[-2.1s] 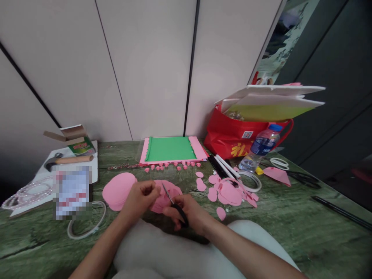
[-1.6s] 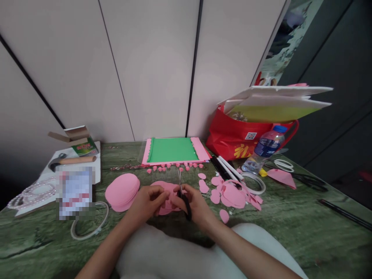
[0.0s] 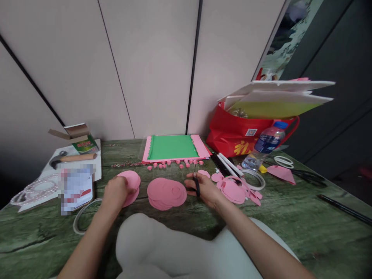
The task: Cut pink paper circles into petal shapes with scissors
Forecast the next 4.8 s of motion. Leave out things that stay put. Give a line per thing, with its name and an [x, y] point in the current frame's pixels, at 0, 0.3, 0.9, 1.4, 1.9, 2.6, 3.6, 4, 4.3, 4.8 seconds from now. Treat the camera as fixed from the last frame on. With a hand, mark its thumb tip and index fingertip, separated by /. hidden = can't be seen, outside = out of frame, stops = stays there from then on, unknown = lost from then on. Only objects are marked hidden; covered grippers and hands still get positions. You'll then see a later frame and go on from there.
black-handled scissors: [196, 182] [194, 182] [192, 185] [192, 185] [191, 185] [191, 186] [190, 185] [192, 185] [190, 185] [188, 187]
pink paper circle: [127, 183] [128, 182] [127, 183] [127, 183] [127, 183] [127, 182] [124, 174] [132, 167] [159, 171] [173, 183]
left hand: [132, 188]/[127, 187] [132, 188]/[127, 188] [124, 183]/[124, 188] [129, 185]/[126, 189] [126, 184]/[125, 188] [130, 181]/[126, 188] [125, 175]/[120, 182] [133, 172]/[134, 176] [158, 176]/[157, 182] [178, 192]/[176, 197]
right hand: [183, 181]/[189, 177] [182, 180]/[186, 177] [179, 186]/[184, 179] [179, 184]/[183, 180] [179, 185]/[182, 181] [178, 188]/[181, 182] [177, 186]/[181, 183] [179, 182]/[182, 180] [177, 186]/[181, 181] [176, 188]/[179, 185]

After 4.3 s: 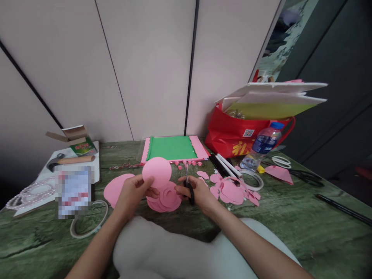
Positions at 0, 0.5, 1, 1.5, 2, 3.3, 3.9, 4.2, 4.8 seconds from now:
black-handled scissors: [189, 186] [186, 188] [191, 186] [192, 184] [178, 200] stops
pink paper circle: [157, 173] [170, 184] [168, 181] [167, 187] [152, 172] [155, 177] stops
left hand: [157, 178]/[155, 184] [176, 193]/[174, 199] [176, 192]/[174, 203] [178, 195]/[174, 205] [164, 179]/[165, 183] [169, 184]/[166, 197] [169, 185]/[165, 202] [171, 187]/[168, 198] [170, 186]/[168, 199]
right hand: [175, 187]/[179, 182] [174, 189]/[177, 187] [177, 186]/[183, 181] [179, 184]/[184, 179] [165, 213]/[168, 203] [166, 207]/[168, 202] [165, 206]/[168, 202] [165, 207]/[171, 199] [166, 205]/[173, 200]

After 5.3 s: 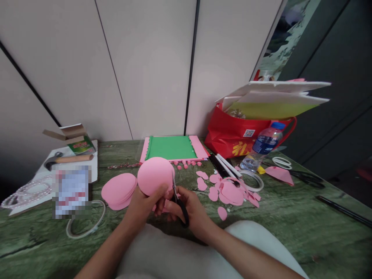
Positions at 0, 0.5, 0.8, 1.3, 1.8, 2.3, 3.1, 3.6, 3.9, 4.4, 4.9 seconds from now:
right hand: [164, 205]/[169, 202] [162, 208]/[168, 204] [164, 205]/[169, 200] [166, 202]/[171, 198] [166, 201]/[171, 201] [165, 204]/[169, 199] [165, 203]/[172, 197] [165, 202]/[171, 200] [165, 203]/[171, 194] [166, 204]/[173, 195] [166, 201]/[172, 198]

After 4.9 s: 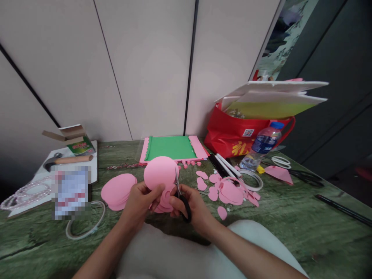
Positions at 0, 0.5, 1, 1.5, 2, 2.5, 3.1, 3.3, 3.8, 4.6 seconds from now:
left hand: [166, 185]/[159, 199] [166, 184]/[160, 196] [167, 186]/[160, 197] [165, 181]/[160, 190] [173, 192]/[172, 192] [170, 189]/[166, 203] [168, 189]/[166, 204] [169, 189]/[166, 204] [169, 188]/[165, 205] [167, 185]/[163, 206]
right hand: [166, 200]/[172, 198] [166, 203]/[171, 200] [167, 201]/[172, 194] [167, 200]/[174, 197] [167, 197]/[170, 200] [163, 209]/[169, 198] [163, 209]/[171, 197] [163, 209]/[170, 198] [163, 204]/[169, 200] [163, 206]/[168, 202]

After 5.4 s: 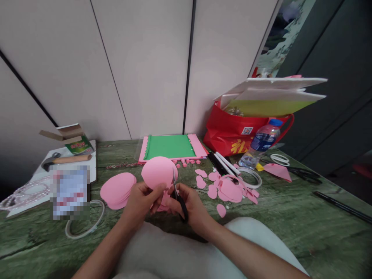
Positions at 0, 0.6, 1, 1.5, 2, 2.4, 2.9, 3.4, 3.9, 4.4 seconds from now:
left hand: [166, 184]/[159, 204] [167, 185]/[162, 202] [168, 185]/[161, 202] [167, 184]/[159, 200] [165, 182]/[159, 196] [168, 186]/[159, 199] [168, 186]/[160, 198] [166, 184]/[158, 195] [163, 182]/[159, 192] [168, 186]/[160, 198]
right hand: [163, 200]/[170, 196] [162, 206]/[169, 192] [163, 204]/[172, 189] [164, 200]/[172, 190] [162, 202]/[170, 193] [161, 207]/[171, 186] [163, 206]/[171, 188] [163, 201]/[173, 188] [161, 204]/[170, 192] [164, 202]/[171, 187]

